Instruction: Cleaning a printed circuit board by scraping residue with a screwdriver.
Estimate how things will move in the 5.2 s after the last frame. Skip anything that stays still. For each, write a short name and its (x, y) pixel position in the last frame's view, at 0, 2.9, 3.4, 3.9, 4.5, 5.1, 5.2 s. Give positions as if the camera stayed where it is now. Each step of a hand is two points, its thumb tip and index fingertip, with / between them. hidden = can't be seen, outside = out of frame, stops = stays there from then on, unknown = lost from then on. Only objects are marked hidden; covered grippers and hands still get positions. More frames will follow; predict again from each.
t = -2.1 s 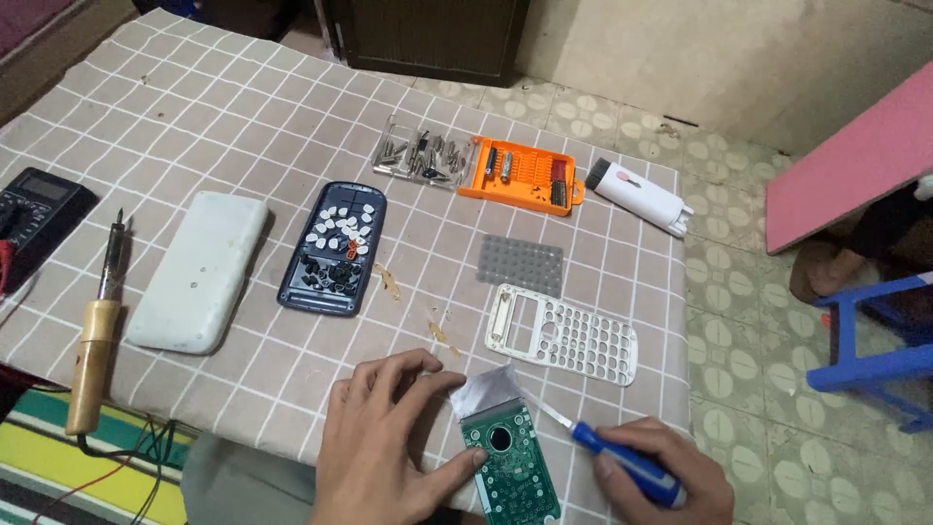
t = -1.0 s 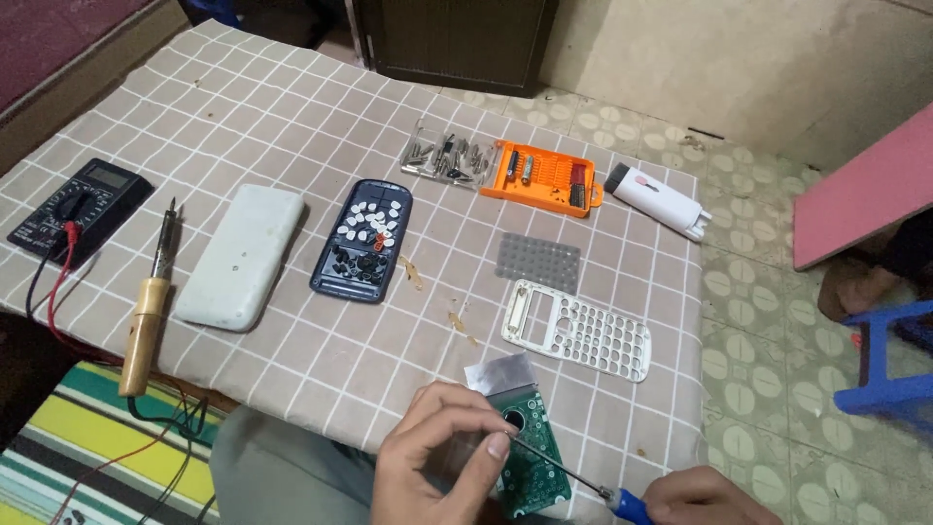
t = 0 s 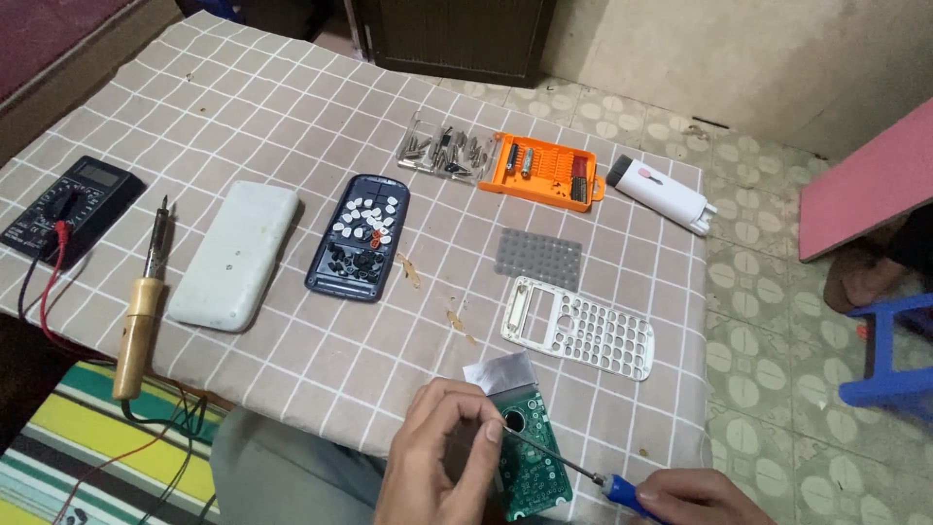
blue-handled screwdriver: (615, 489) (532, 458) (606, 434) (593, 433) (595, 449) (579, 462) (594, 437)
green circuit board with attached display: (523, 436) (523, 436) (517, 425) (521, 416) stops
left hand: (494, 417)/(501, 432) (469, 410)/(485, 418) (489, 411)/(470, 358) (499, 425)/(474, 358) (502, 430)/(474, 360) stops

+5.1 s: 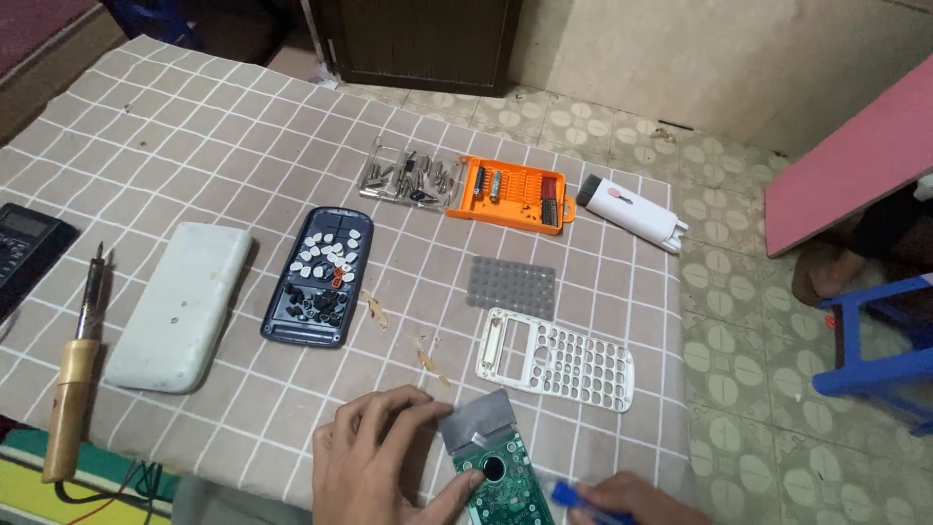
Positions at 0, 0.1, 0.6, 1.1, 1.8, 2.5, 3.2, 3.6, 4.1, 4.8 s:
blue-handled screwdriver: (564, 496) (578, 469) (595, 476) (575, 496) (581, 479) (576, 489) (584, 477) (573, 492) (583, 479) (579, 488)
right hand: (582, 485)/(588, 522) (584, 487)/(592, 521) (625, 517)/(603, 470) (577, 507)/(581, 485) (580, 502)/(586, 479) (579, 507)/(585, 486) (584, 503)/(585, 483) (577, 503)/(582, 485) (579, 500)/(586, 482) (586, 513)/(588, 483)

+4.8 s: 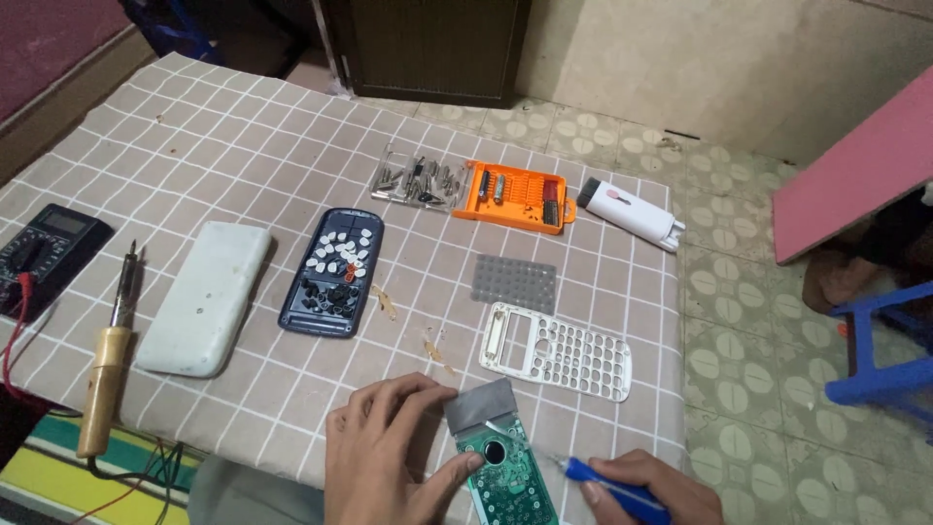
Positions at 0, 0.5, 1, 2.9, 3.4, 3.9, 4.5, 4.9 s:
blue-handled screwdriver: (577, 470) (578, 458) (571, 468) hidden hidden (591, 495) (588, 450) (569, 464)
left hand: (482, 453)/(452, 392) (483, 451)/(451, 392) (481, 454)/(450, 391) (470, 503)/(489, 508) (442, 417)/(433, 380) (466, 447)/(447, 381) (472, 459)/(447, 393) (474, 462)/(448, 396)

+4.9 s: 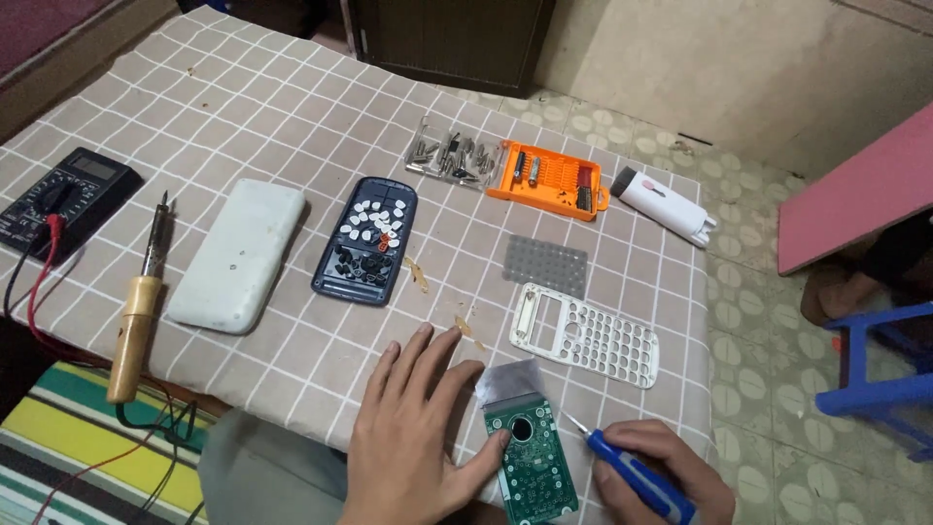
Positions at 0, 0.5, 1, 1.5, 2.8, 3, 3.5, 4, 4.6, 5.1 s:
blue-handled screwdriver: (599, 442) (590, 451) (591, 454) (590, 450) (602, 438) (603, 438) (595, 456) (599, 453) (594, 461) (594, 462)
right hand: (594, 463)/(602, 441) (586, 476)/(580, 473) (585, 470)/(594, 454) (588, 468)/(596, 452) (589, 470)/(603, 457) (592, 470)/(602, 453) (591, 481)/(598, 467) (601, 469)/(610, 464) stops

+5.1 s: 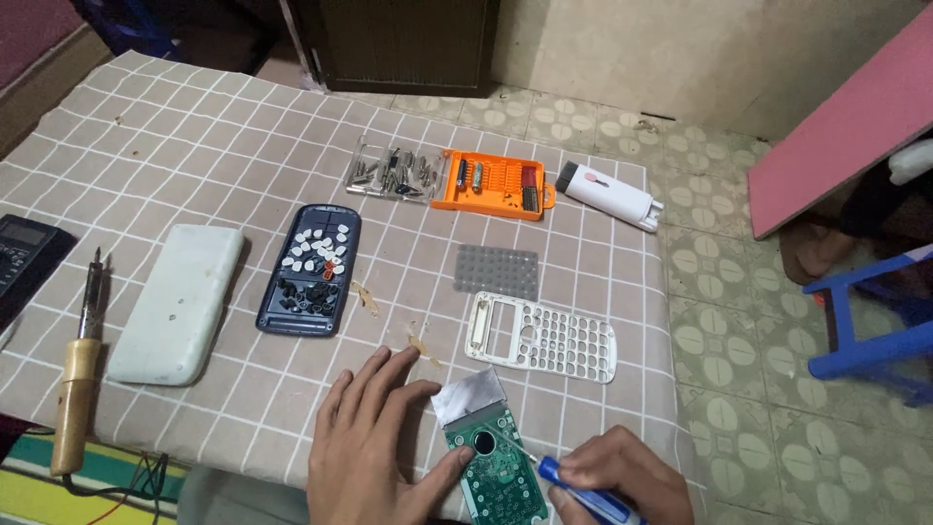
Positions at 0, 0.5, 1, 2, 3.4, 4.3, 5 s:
blue-handled screwdriver: (550, 468) (556, 458) (559, 454) (552, 464) (560, 450) (568, 450) (566, 444)
right hand: (554, 477)/(563, 472) (553, 467)/(565, 466) (554, 477)/(569, 468) (558, 473)/(569, 466) (562, 473)/(569, 463) (566, 468)/(577, 458) (559, 487)/(582, 501)

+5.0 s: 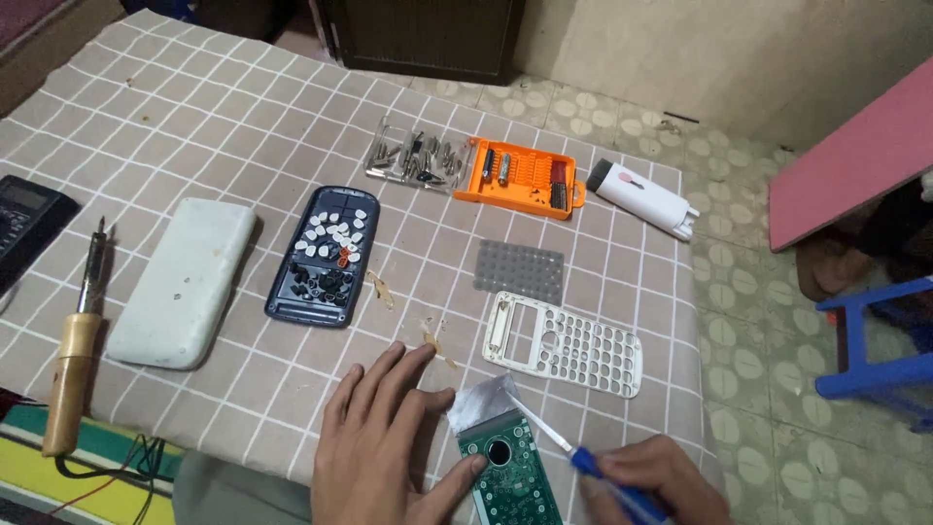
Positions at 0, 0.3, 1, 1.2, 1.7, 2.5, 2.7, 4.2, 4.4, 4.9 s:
blue-handled screwdriver: (583, 461) (568, 486) (590, 452) (590, 455) (576, 490) (576, 483) (580, 482) (574, 488) (572, 488) (587, 480)
right hand: (575, 506)/(597, 522) (571, 491)/(579, 491) (581, 470)/(594, 468) (582, 473)/(592, 476) (578, 495)/(595, 490) (582, 492)/(593, 486) (589, 482)/(595, 486) (574, 511)/(591, 498) (584, 484)/(580, 522) (579, 488)/(594, 494)

